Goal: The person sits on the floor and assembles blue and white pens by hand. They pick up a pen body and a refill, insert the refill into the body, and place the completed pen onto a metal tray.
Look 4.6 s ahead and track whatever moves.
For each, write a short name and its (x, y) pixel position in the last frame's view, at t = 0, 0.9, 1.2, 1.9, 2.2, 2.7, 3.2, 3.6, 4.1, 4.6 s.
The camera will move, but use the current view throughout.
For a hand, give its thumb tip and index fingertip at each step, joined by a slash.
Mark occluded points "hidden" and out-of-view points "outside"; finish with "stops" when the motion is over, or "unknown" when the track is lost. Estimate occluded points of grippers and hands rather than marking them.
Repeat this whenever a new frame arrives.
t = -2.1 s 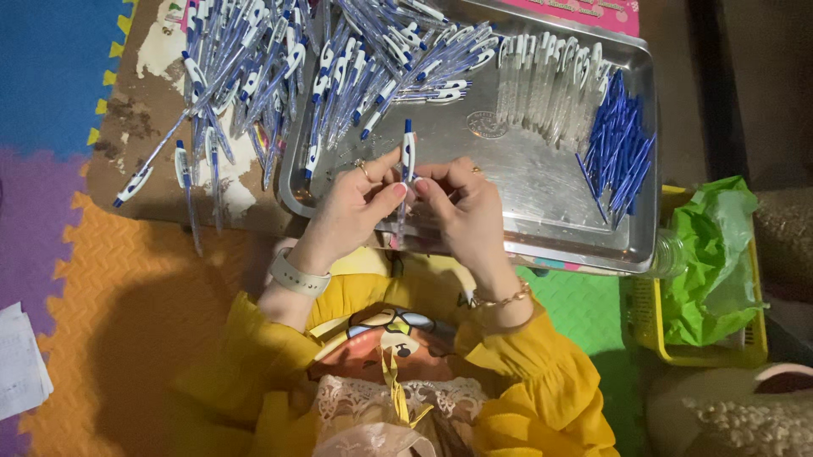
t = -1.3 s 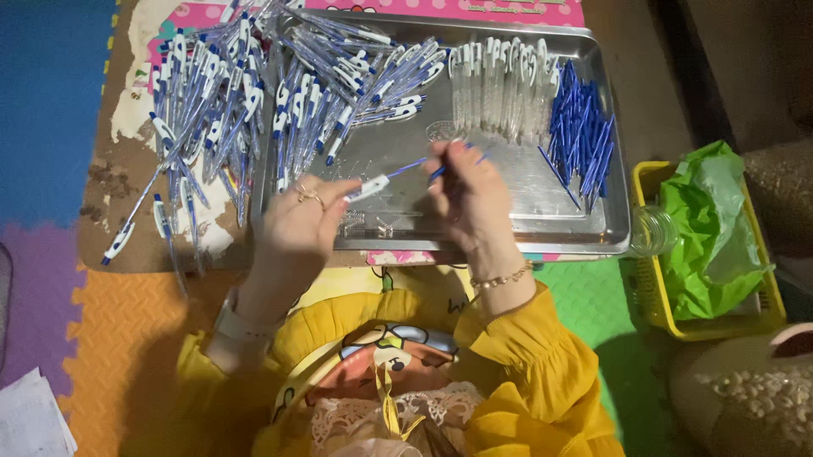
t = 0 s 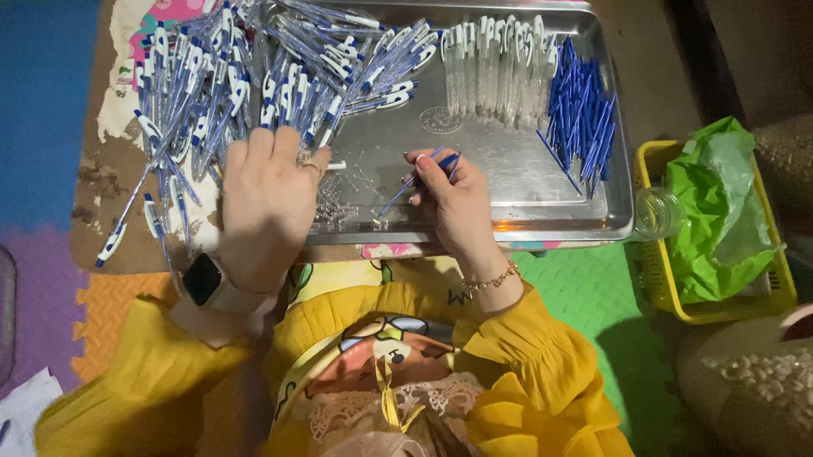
clear pen with white clip: (320, 166) (455, 142) hidden hidden hidden hidden hidden hidden hidden hidden
blue pen refill: (406, 187) (485, 177) (562, 82) (607, 58) (563, 79) hidden hidden hidden hidden hidden
left hand: (331, 158)/(300, 175) (393, 191)/(387, 151) (377, 214)/(383, 205) (375, 212)/(383, 203) (377, 215)/(382, 210) (375, 215)/(382, 208) (330, 196)/(339, 188) (303, 219)/(314, 209) (248, 200)/(252, 191) (252, 126)/(241, 125)
right hand: (421, 157)/(414, 159) (453, 193)/(459, 199) (541, 95)/(551, 113) (595, 71)/(604, 78) (550, 95)/(562, 100) (548, 84)/(553, 82) (510, 118)/(515, 106) (506, 159)/(497, 151) (572, 173)/(594, 148) (473, 193)/(462, 182)

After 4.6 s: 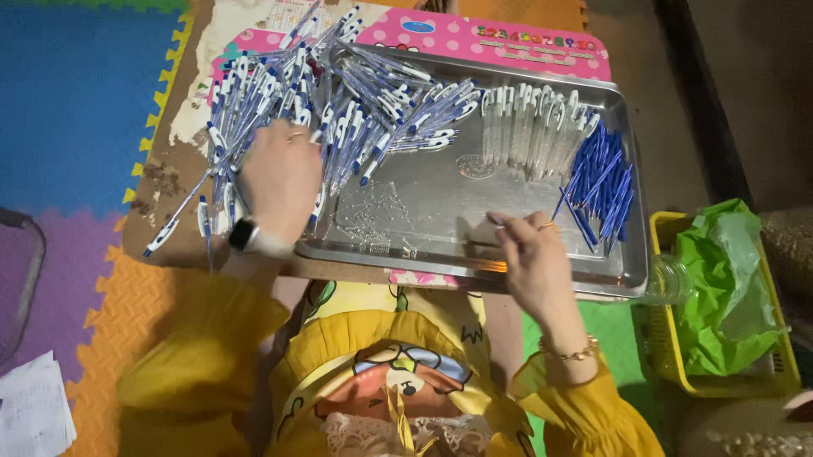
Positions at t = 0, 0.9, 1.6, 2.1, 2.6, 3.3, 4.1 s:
clear pen with white clip: hidden (389, 213) (398, 233) (401, 236) (405, 235) (401, 240) (397, 234)
left hand: (313, 148)/(303, 146) (395, 222)/(408, 208) (402, 241)/(410, 226) (403, 245)/(406, 221) (402, 246)/(402, 221) (403, 248)/(402, 221) (400, 241)/(396, 221)
right hand: (503, 234)/(493, 222) (404, 254)/(397, 243) (416, 231)/(417, 221) (417, 235)/(412, 228) (422, 234)/(415, 229) (417, 233)/(412, 228) (411, 233)/(406, 227)

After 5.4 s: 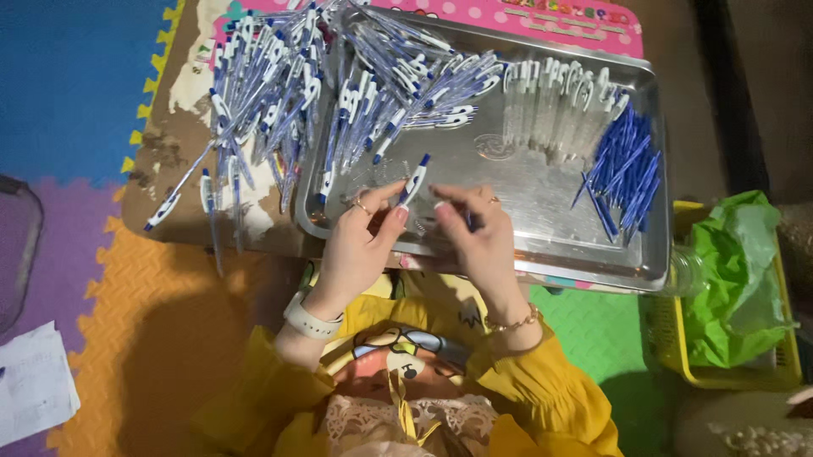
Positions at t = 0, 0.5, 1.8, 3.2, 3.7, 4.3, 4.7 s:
clear pen with white clip: (405, 199) (433, 205) (374, 171) (567, 211) (554, 200) stops
blue pen refill: hidden (451, 188) (427, 187) (563, 180) (649, 164) hidden hidden
left hand: (401, 212)/(407, 186) (394, 221)/(402, 213) (346, 185)/(351, 166) (442, 215)/(445, 211) (447, 223)/(447, 218) (445, 223)/(447, 218) (433, 215)/(439, 211)
right hand: (439, 209)/(437, 194) (479, 171)/(444, 163) (451, 173)/(454, 186) (544, 177)/(554, 193) (632, 164)/(646, 172) (585, 198)/(592, 192) (525, 202)/(537, 196)

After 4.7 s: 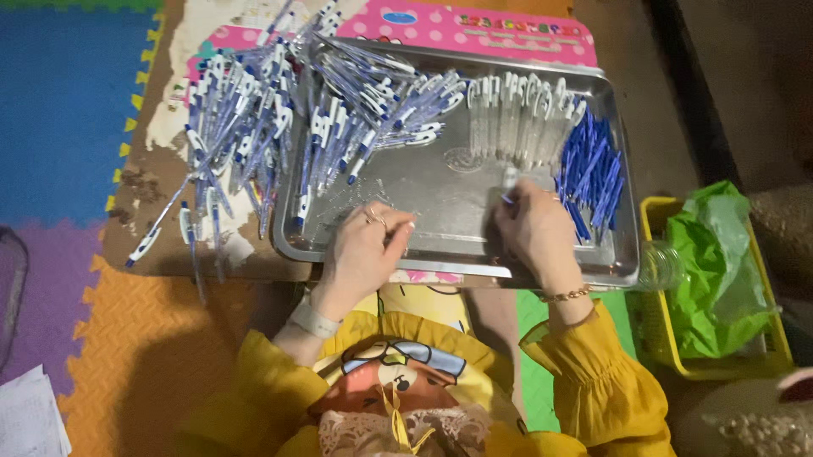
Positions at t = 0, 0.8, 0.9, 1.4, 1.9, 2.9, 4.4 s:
clear pen with white clip: hidden (345, 205) (335, 194) (353, 185) (375, 193) (384, 196) (401, 212)
left hand: (407, 228)/(413, 223) (358, 211)/(362, 190) (347, 197)/(346, 177) (361, 195)/(372, 189) (377, 206)/(382, 196) (381, 211)/(379, 193) (384, 227)/(395, 214)
right hand: (497, 209)/(509, 203) (407, 217)/(406, 190) (396, 217)/(401, 205) (410, 190)/(403, 192) (390, 198)/(387, 188) (396, 196)/(391, 191) (443, 170)/(417, 163)

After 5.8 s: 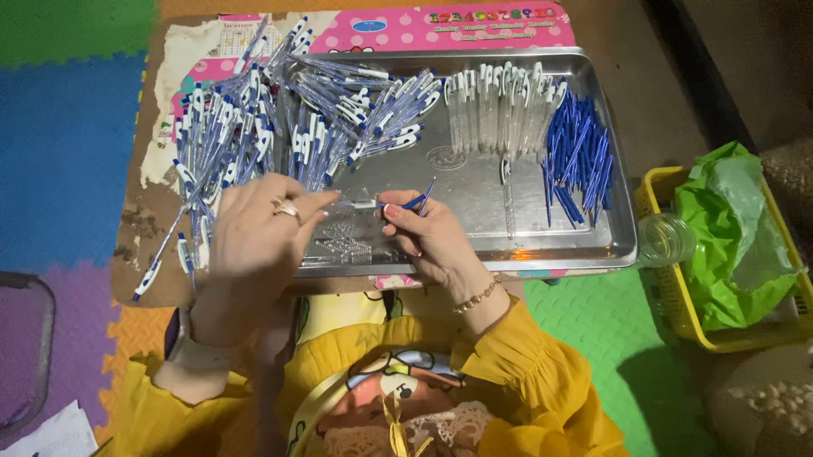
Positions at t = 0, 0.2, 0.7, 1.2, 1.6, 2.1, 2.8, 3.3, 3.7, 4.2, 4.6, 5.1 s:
clear pen with white clip: (340, 206) (312, 215) (288, 222) (279, 215) (280, 225) (279, 224) (246, 251) (236, 240) (301, 230) (269, 246) (269, 243) (247, 248)
left hand: (326, 217)/(331, 197) (293, 221)/(298, 209) (268, 210)/(292, 212) (285, 209)/(265, 227) (275, 219)/(264, 233) (282, 227)/(259, 237) (231, 245)/(233, 230) (223, 249)/(218, 220) (278, 244)/(262, 207) (242, 259)/(212, 207) (239, 252)/(212, 206) (226, 247)/(183, 202)
right hand: (388, 211)/(384, 202) (398, 203)/(400, 188) (395, 203)/(400, 192) (401, 192)/(394, 193) (407, 193)/(394, 198) (404, 196)/(393, 200) (402, 197)/(392, 201) (406, 194)/(391, 201) stops

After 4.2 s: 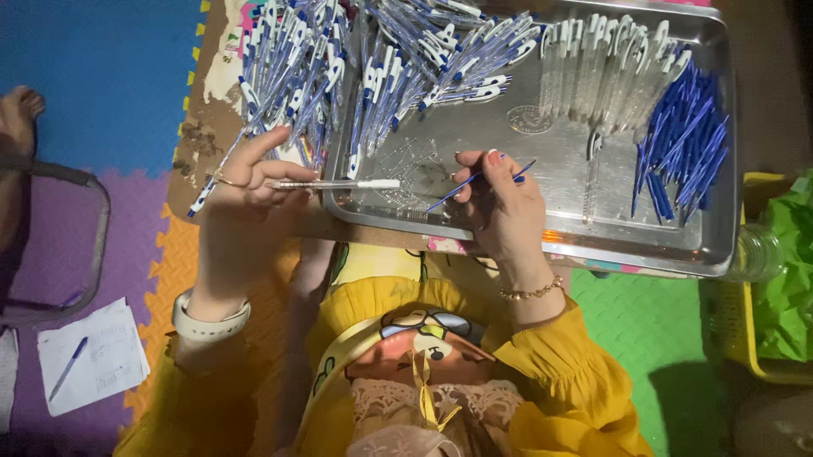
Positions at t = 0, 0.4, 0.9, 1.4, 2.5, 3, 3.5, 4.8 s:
clear pen with white clip: (335, 184) (335, 181) (311, 182) (310, 177) (368, 183) (400, 175) (398, 174) (283, 187)
blue pen refill: (470, 182) (470, 181) (470, 180) (467, 180) (466, 185) (454, 206) (460, 210) (459, 210)
left hand: (306, 192)/(284, 131) (303, 185)/(283, 131) (291, 177)/(254, 121) (288, 176)/(256, 123) (327, 185)/(301, 133) (358, 182)/(340, 145) (327, 170)/(353, 142) (238, 194)/(252, 186)
right hand: (493, 155)/(466, 159) (492, 153)/(465, 157) (491, 152)/(463, 156) (489, 152)/(462, 157) (483, 156)/(457, 160) (464, 171)/(454, 159) (463, 169)/(452, 172) (466, 165)/(448, 167)

